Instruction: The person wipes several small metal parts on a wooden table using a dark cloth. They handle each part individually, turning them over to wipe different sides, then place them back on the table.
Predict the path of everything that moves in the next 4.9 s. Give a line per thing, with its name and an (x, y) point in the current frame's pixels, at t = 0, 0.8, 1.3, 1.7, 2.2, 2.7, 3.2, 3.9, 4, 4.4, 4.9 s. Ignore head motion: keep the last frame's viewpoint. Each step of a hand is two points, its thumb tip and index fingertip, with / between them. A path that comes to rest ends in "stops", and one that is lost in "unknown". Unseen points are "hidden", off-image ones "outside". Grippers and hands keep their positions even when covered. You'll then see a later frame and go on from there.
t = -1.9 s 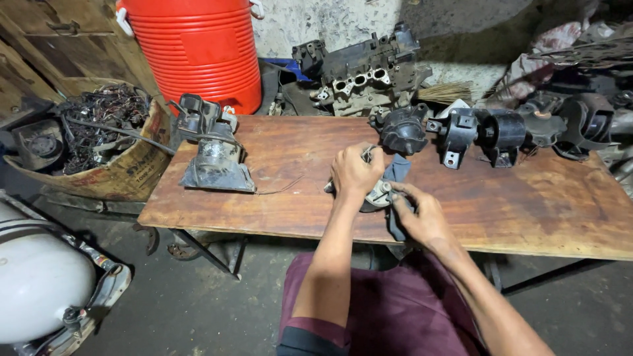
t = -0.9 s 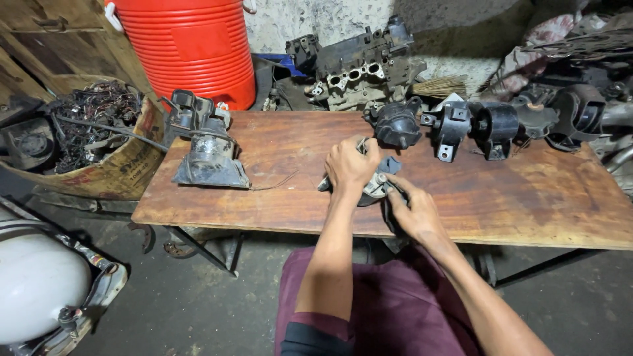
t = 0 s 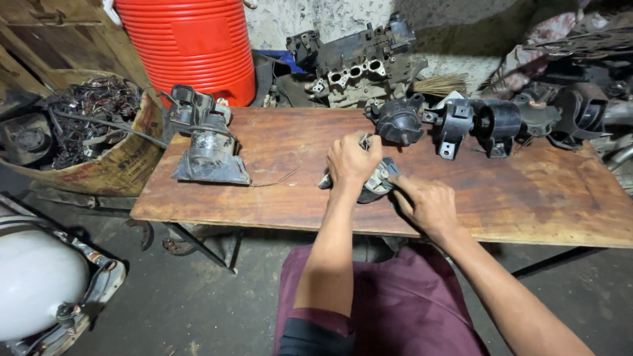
dark grey cloth: (394, 184) (392, 164) (396, 179) (397, 198) (393, 206) (391, 209) (401, 189) (385, 214) (384, 216) (398, 203) (386, 206)
right hand: (397, 191)/(392, 180) (400, 192)/(388, 173) (392, 200)/(382, 188) (398, 188)/(389, 177) (394, 201)/(399, 197) (394, 200)/(381, 187) (395, 185)/(388, 172) (393, 184)/(385, 174) (388, 188)/(381, 174) (398, 192)/(388, 182) (389, 192)/(382, 185)

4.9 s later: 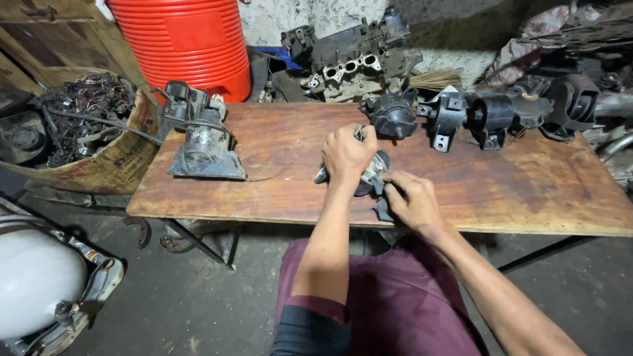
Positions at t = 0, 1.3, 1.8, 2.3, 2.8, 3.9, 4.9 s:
round metal and rubber engine mount: (369, 174) (356, 176) (358, 181) (358, 183) (359, 179) (351, 179) (354, 181)
dark grey cloth: (383, 201) (367, 159) (370, 170) (371, 166) (379, 166) (363, 152) (365, 155)
right hand: (385, 186)/(378, 179) (347, 185)/(373, 152) (356, 188)/(366, 165) (374, 189)/(388, 184) (374, 178)/(367, 160) (364, 170)/(364, 158) (364, 161)/(360, 159)

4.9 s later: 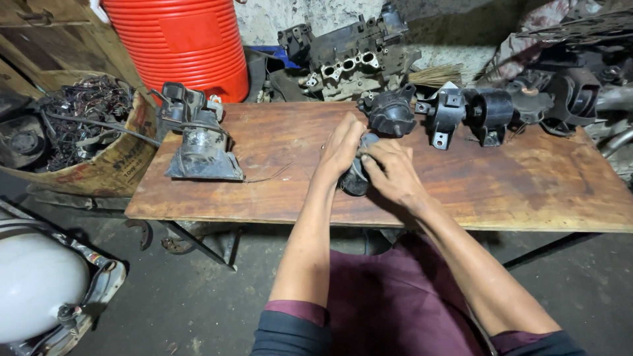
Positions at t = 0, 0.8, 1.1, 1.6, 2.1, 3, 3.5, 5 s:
right hand: (364, 159)/(361, 157) (368, 164)/(369, 158) (369, 161)/(375, 158) (362, 167)/(361, 160) (365, 167)/(371, 167) (365, 165)/(361, 158) (378, 196)/(368, 177) (351, 178)/(357, 156)

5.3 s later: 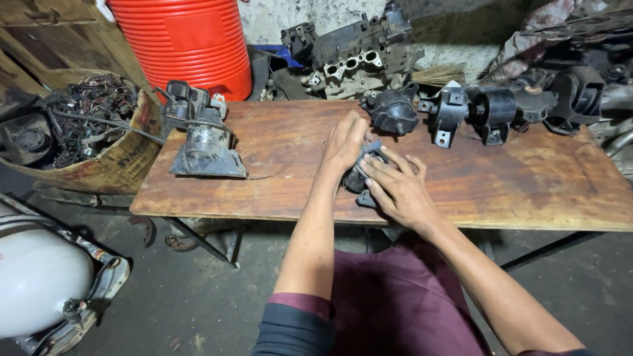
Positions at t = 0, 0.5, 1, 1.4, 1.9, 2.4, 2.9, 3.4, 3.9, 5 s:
dark grey cloth: (370, 160) (375, 167) (377, 166) (378, 160) (399, 180) (383, 190) (387, 210) (368, 221) (374, 229) (391, 214)
right hand: (370, 183)/(363, 166) (397, 192)/(380, 181) (395, 191)/(387, 173) (390, 187)/(387, 168) (412, 174)/(403, 158) (389, 186)/(381, 175) (389, 188)/(377, 180) (375, 190)/(361, 180) (392, 192)/(376, 182) (400, 159)/(407, 129)

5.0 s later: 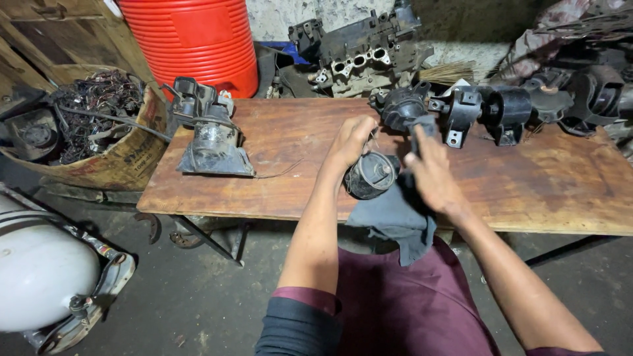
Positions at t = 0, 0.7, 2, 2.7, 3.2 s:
right hand: (409, 159)/(415, 127) (368, 212)/(387, 149) (404, 186)/(395, 168) (403, 202)/(397, 182) (400, 187)/(393, 168)

